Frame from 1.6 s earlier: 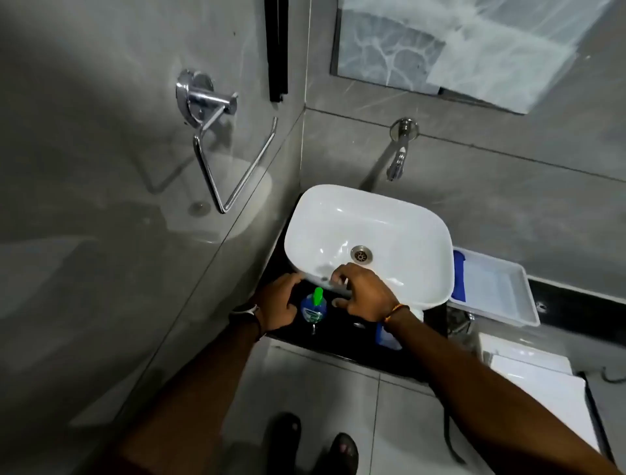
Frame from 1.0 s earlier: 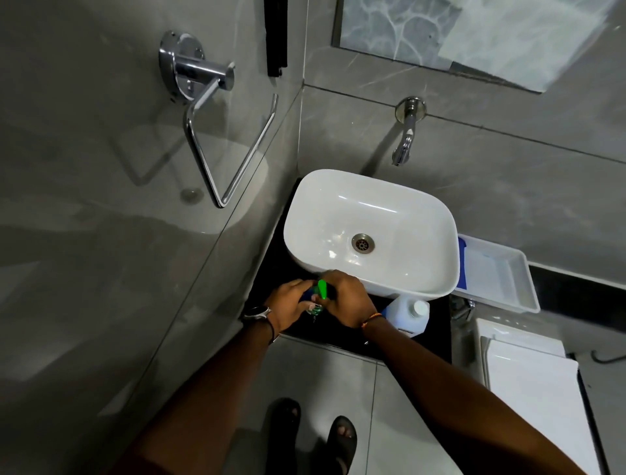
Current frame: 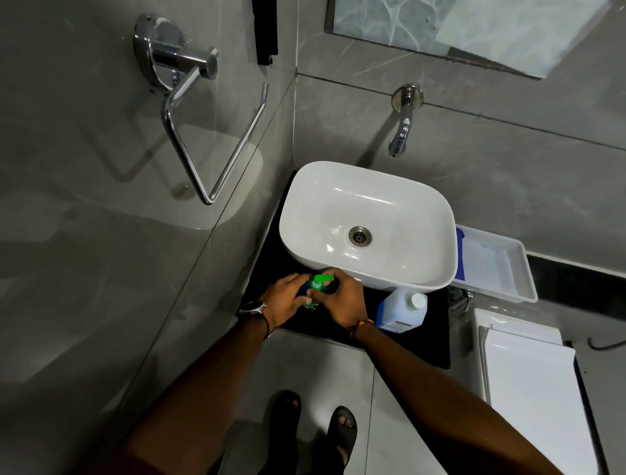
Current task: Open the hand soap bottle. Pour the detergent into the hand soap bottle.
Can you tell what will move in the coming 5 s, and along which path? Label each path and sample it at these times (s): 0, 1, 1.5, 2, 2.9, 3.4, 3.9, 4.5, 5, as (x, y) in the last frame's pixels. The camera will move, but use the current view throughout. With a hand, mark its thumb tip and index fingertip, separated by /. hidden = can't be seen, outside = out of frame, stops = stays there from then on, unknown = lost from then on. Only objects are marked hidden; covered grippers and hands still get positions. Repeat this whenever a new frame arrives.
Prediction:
green pump cap: (321, 281) (322, 279) (356, 230) (329, 286) (331, 292) stops
translucent detergent bottle: (402, 310) (402, 310) (402, 310) (402, 310) (402, 310) (402, 310) (420, 312) stops
left hand: (308, 299)/(309, 278) (308, 298)/(309, 278) (307, 299)/(312, 279) (307, 300)/(311, 280) (298, 310)/(289, 285) (344, 375)/(338, 353) (418, 306)/(429, 285) (421, 305)/(419, 296) (410, 308)/(428, 292)
right hand: (309, 295)/(319, 282) (310, 291)/(317, 276) (349, 244)/(356, 229) (332, 296)/(332, 288) (341, 308)/(343, 290) (405, 375)/(418, 356) (405, 332)/(419, 293) stops

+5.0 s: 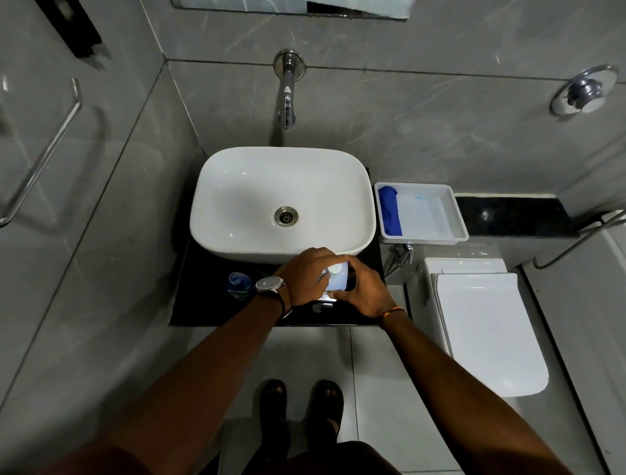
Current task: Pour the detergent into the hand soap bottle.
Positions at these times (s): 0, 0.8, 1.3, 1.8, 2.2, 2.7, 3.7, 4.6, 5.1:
blue hand soap bottle: (240, 285) (240, 285) (240, 285) (240, 285) (240, 285) (239, 287) (272, 279) (279, 278) (278, 277)
translucent detergent bottle: (336, 278) (331, 280) (330, 279) (331, 279) (331, 282) (330, 282) (311, 263) (319, 257) (320, 257)
small white screw cap: (335, 267) (313, 251) (300, 283) stops
left hand: (327, 276)/(342, 257) (323, 253)/(308, 248) (305, 288)/(302, 278) (307, 287)/(308, 269) (257, 317)/(252, 316) (243, 301)/(233, 276) (272, 291)/(264, 265) (282, 289)/(274, 261) (282, 289)/(274, 261)
right hand: (330, 297)/(336, 260) (327, 295)/(336, 260) (326, 294)/(336, 260) (328, 296)/(338, 263) (329, 300)/(337, 267) (325, 299)/(338, 270) (300, 281)/(314, 242) (317, 281)/(311, 241) (315, 281)/(308, 241)

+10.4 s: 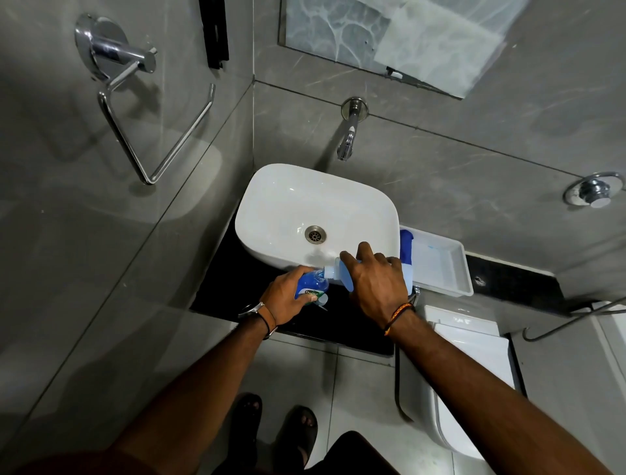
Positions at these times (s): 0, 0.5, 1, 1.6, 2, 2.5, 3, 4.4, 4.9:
blue hand soap bottle: (312, 285) (313, 287) (312, 288) (312, 288) (310, 289) (308, 287) (308, 286) (266, 290) (265, 291)
translucent detergent bottle: (365, 275) (368, 277) (367, 277) (367, 279) (364, 280) (362, 277) (362, 277) (360, 303) (359, 305)
left hand: (316, 297)/(313, 270) (318, 299)/(314, 272) (317, 301)/(313, 273) (317, 302)/(314, 273) (314, 300)/(311, 273) (312, 299)/(309, 272) (312, 297)/(309, 269) (266, 303)/(263, 282) (265, 306)/(263, 284)
right hand: (345, 289)/(347, 254) (344, 291)/(350, 257) (341, 291)/(348, 257) (342, 291)/(347, 258) (344, 290)/(345, 259) (345, 285)/(343, 257) (340, 286)/(343, 257) (358, 325)/(368, 296) (358, 328)/(371, 296)

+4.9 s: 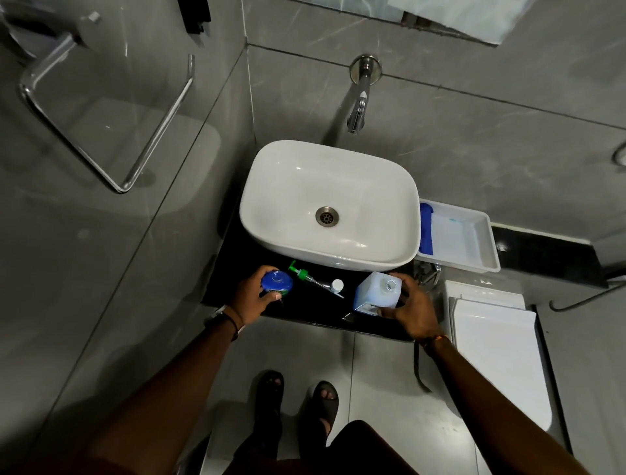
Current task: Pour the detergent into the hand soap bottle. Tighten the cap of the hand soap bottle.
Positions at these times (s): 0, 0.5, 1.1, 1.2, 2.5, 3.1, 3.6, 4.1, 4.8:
green pump cap: (301, 273) (301, 273) (292, 270) (292, 270) (279, 258) (276, 275) stops
right hand: (377, 319)/(390, 283) (335, 333)/(343, 322) (310, 276)/(303, 270) (309, 277)/(303, 269) (279, 271)/(280, 254) (278, 286)/(272, 272) (279, 285)/(275, 274) (278, 290)/(291, 272) (276, 284)/(275, 264)

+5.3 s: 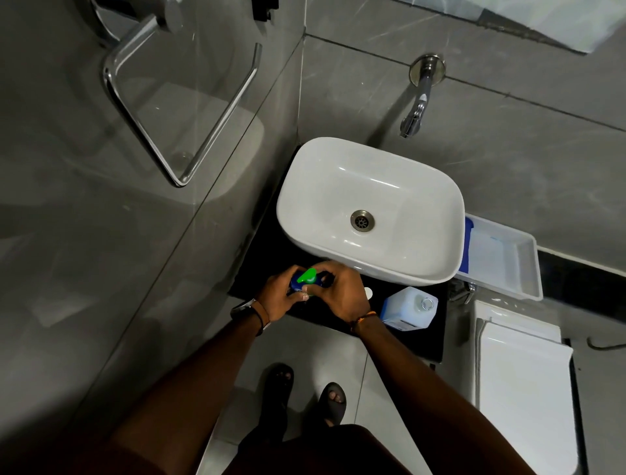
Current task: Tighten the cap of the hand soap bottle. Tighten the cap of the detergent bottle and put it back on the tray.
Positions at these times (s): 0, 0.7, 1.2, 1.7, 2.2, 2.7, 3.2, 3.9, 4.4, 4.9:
blue hand soap bottle: (302, 282) (304, 283) (305, 286) (305, 284) (304, 281) (273, 270) (254, 260) stops
green pump cap: (308, 276) (307, 276) (307, 278) (307, 280) (312, 277) (278, 261) (257, 249) (253, 242) stops
left hand: (306, 297)/(304, 276) (306, 296)/(304, 270) (307, 299)/(306, 276) (310, 291)/(309, 272) (308, 292)/(307, 270) (269, 279)/(263, 261) (256, 273)/(250, 260) (259, 294)/(247, 279) (325, 306)/(320, 295) (375, 303)/(378, 287)
right hand: (304, 289)/(309, 274) (309, 290)/(303, 261) (308, 284)/(294, 273) (320, 282)/(300, 277) (329, 279)/(304, 277) (288, 267)/(269, 263) (269, 250)/(249, 245) (284, 258)/(274, 237) (382, 367)/(386, 358) (406, 340)/(435, 296)

